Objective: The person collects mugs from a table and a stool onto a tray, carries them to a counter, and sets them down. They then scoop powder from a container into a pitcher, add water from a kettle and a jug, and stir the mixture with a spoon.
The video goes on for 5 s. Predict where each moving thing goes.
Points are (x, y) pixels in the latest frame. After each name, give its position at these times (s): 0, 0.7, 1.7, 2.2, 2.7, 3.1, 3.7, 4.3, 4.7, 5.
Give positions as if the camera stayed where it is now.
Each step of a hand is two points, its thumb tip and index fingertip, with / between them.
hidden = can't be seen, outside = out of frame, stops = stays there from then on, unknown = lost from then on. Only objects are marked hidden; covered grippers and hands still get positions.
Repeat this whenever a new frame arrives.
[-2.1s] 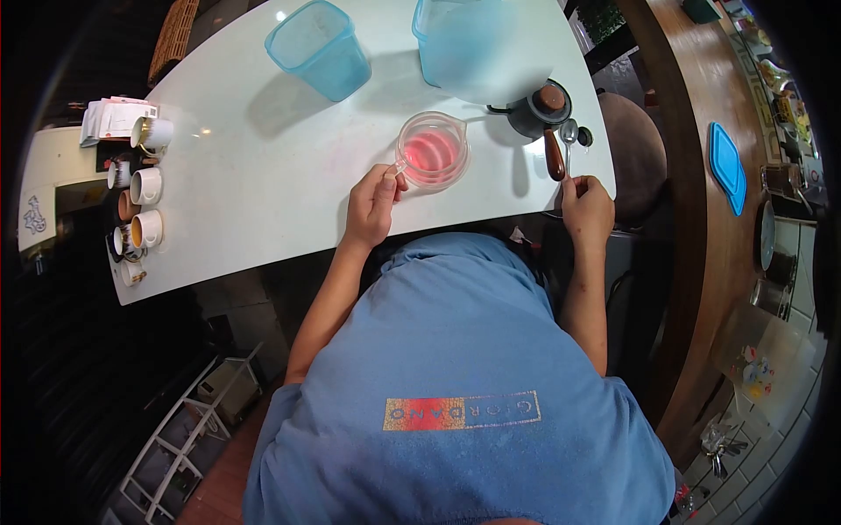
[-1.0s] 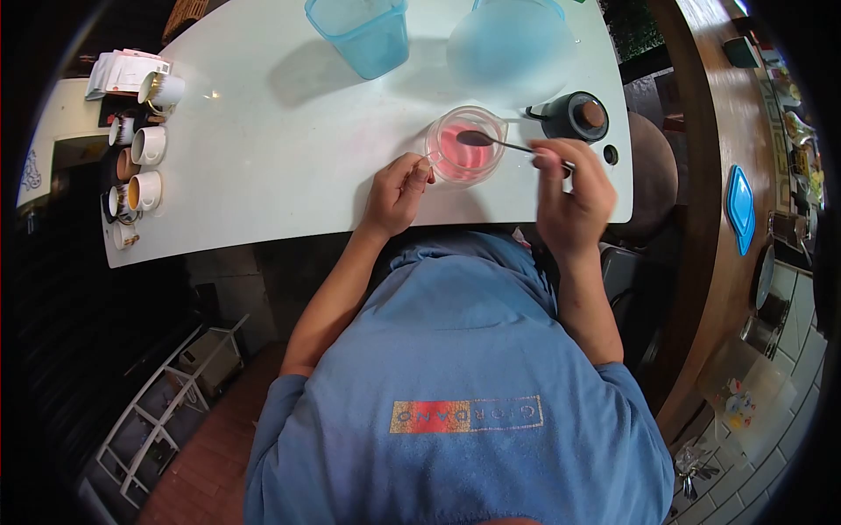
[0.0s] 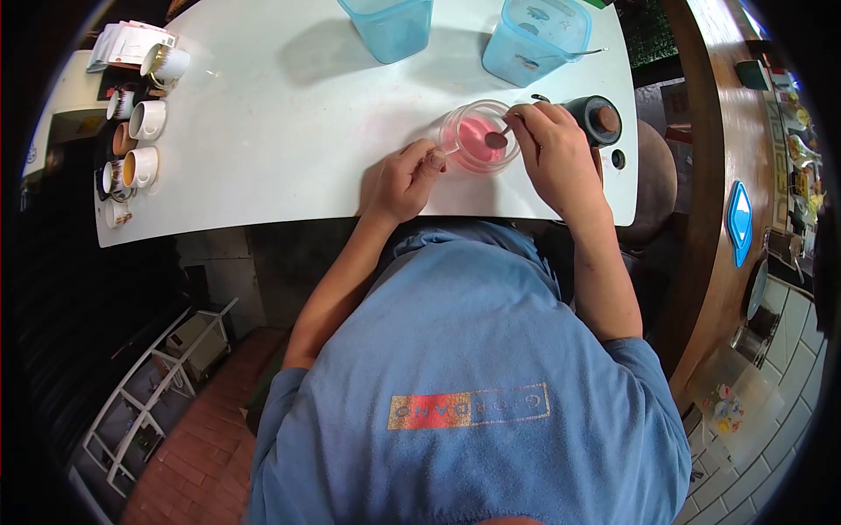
small metal spoon: (503, 133) (492, 121) (489, 121) (504, 143) (503, 131) (493, 121) (493, 140) (499, 130) stops
right hand: (515, 120)/(512, 114) (513, 125)/(506, 113) (505, 123)/(500, 116) (511, 129)/(508, 122) (510, 121)/(512, 117) (501, 119)/(505, 114) (508, 110)/(506, 87) (577, 43)/(597, 36) (576, 26)/(578, 25) (574, 20)/(575, 24)

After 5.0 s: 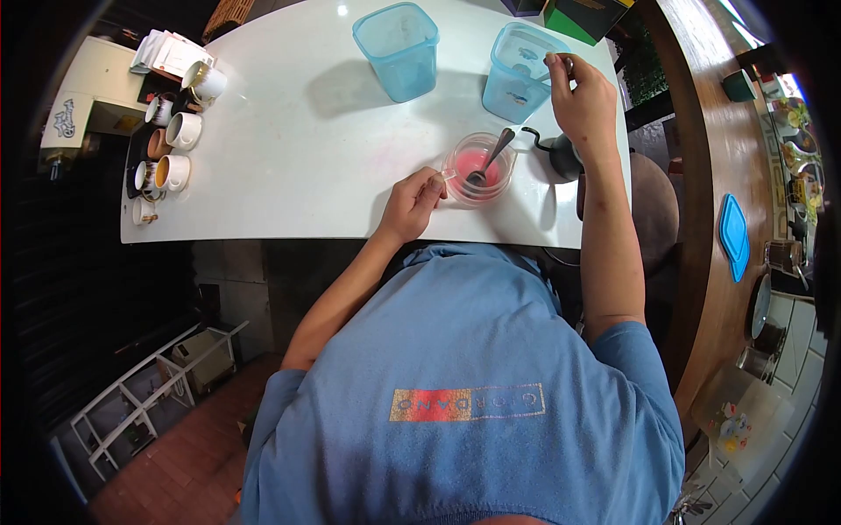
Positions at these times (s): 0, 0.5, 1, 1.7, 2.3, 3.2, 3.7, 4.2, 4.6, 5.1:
long metal spoon with teal handle tip: (543, 76) (553, 71) (615, 70) (630, 149) (542, 68) (600, 67) (589, 152) (603, 71) (536, 67) (544, 66)
right hand: (551, 55)/(554, 59) (567, 53)/(567, 59) (649, 70)/(632, 70) (673, 213)/(657, 196) (555, 50)/(559, 61) (651, 71)/(636, 74) (661, 209)/(641, 197) (650, 100)/(649, 89) (549, 49)/(553, 55) (573, 49)/(573, 58)

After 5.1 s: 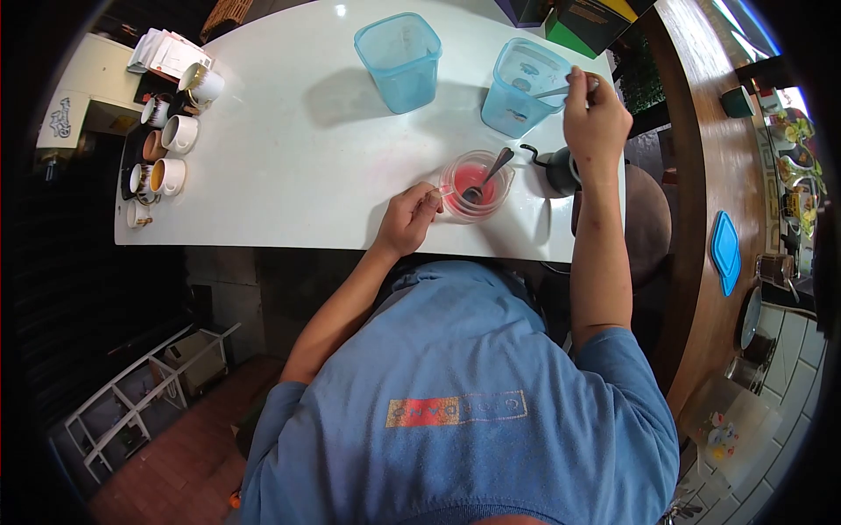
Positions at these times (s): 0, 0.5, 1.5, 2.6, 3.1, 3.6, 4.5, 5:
long metal spoon with teal handle tip: (549, 93) (622, 102) (542, 87) (625, 126) (595, 198) (558, 93) hidden hidden
black gooseneck kettle with wooden handle: (561, 172) (561, 172) (561, 172) (561, 172) (561, 172) (561, 172) (580, 173) (606, 176)
right hand: (576, 69)/(576, 77) (686, 111)/(667, 106) (558, 63)/(561, 77) (689, 137)/(672, 128) (640, 250)/(635, 228) (587, 77)/(582, 84) (582, 195)/(563, 199) (614, 213)/(595, 205)

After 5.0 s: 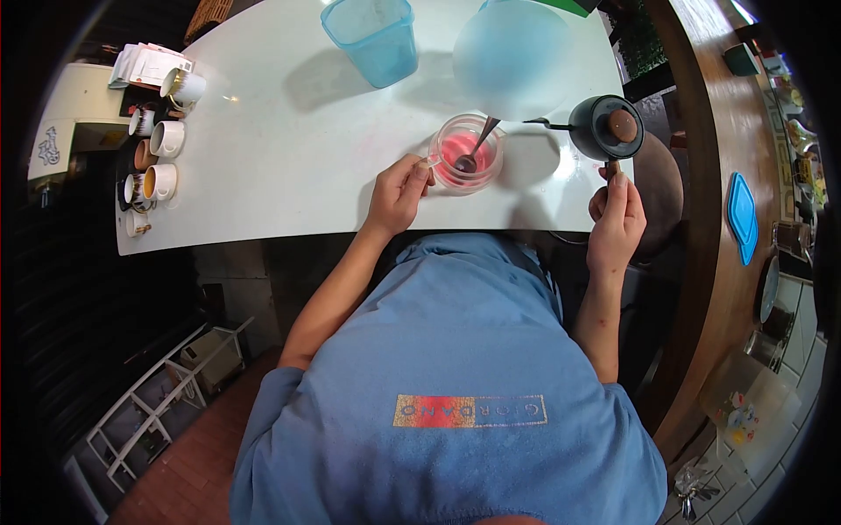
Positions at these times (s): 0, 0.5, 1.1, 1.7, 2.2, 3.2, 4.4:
black gooseneck kettle with wooden handle: (606, 129) (594, 118) (589, 116) (579, 129) (582, 127) (593, 126) (584, 123)
right hand: (620, 174)/(600, 166) (606, 168)/(596, 159) (604, 170)/(597, 158) (596, 180)/(589, 167) (597, 181)/(592, 166) (611, 181)/(605, 165) (605, 177)/(597, 164)

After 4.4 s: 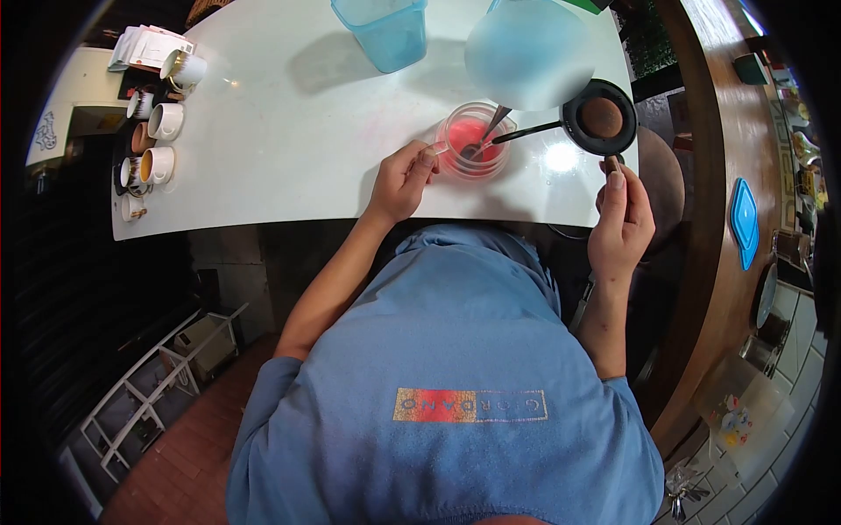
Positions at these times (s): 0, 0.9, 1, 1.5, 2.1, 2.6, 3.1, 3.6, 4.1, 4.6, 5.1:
right hand: (614, 173)/(606, 160) (624, 167)/(618, 154) (619, 170)/(614, 156) (634, 168)/(609, 156) (620, 170)/(603, 159) (612, 169)/(604, 155) (605, 172)/(601, 160) (611, 162)/(606, 148) (617, 157)/(610, 143) (605, 173)/(598, 159) (619, 156)/(596, 150)

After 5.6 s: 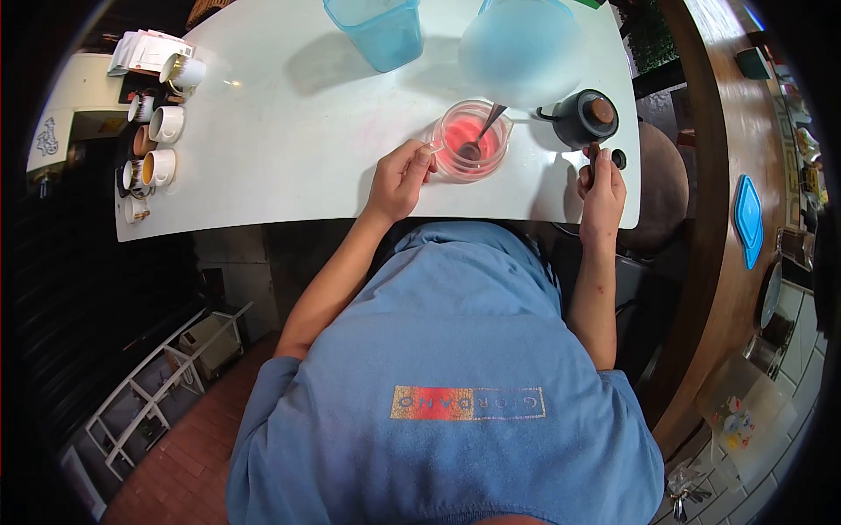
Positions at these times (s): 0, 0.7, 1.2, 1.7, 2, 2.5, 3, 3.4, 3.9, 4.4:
clear glass pitcher: (470, 140) (466, 140) (466, 137) (445, 118) (398, 104) (423, 121) (492, 230) (553, 313) (573, 333) (578, 333)
small metal spoon: (484, 131) (483, 131) (494, 146) (484, 131) (438, 133) (453, 138) (516, 229) (567, 320) (596, 335) (587, 356)
left hand: (427, 146)/(431, 164) (429, 151)/(434, 157) (435, 163)/(439, 169) (416, 149)/(414, 155) (376, 141)/(373, 147) (382, 144)/(380, 150) (452, 199)/(438, 215) (526, 287)/(508, 292) (548, 315)/(531, 316) (557, 318)/(537, 315)
right hand: (604, 148)/(583, 144) (486, 112)/(505, 93) (502, 135)/(503, 125) (494, 128)/(497, 118) (467, 113)/(459, 114) (452, 141)/(457, 130) (534, 233)/(542, 225) (578, 347)/(589, 339) (598, 369)/(608, 364) (607, 366)/(613, 361)

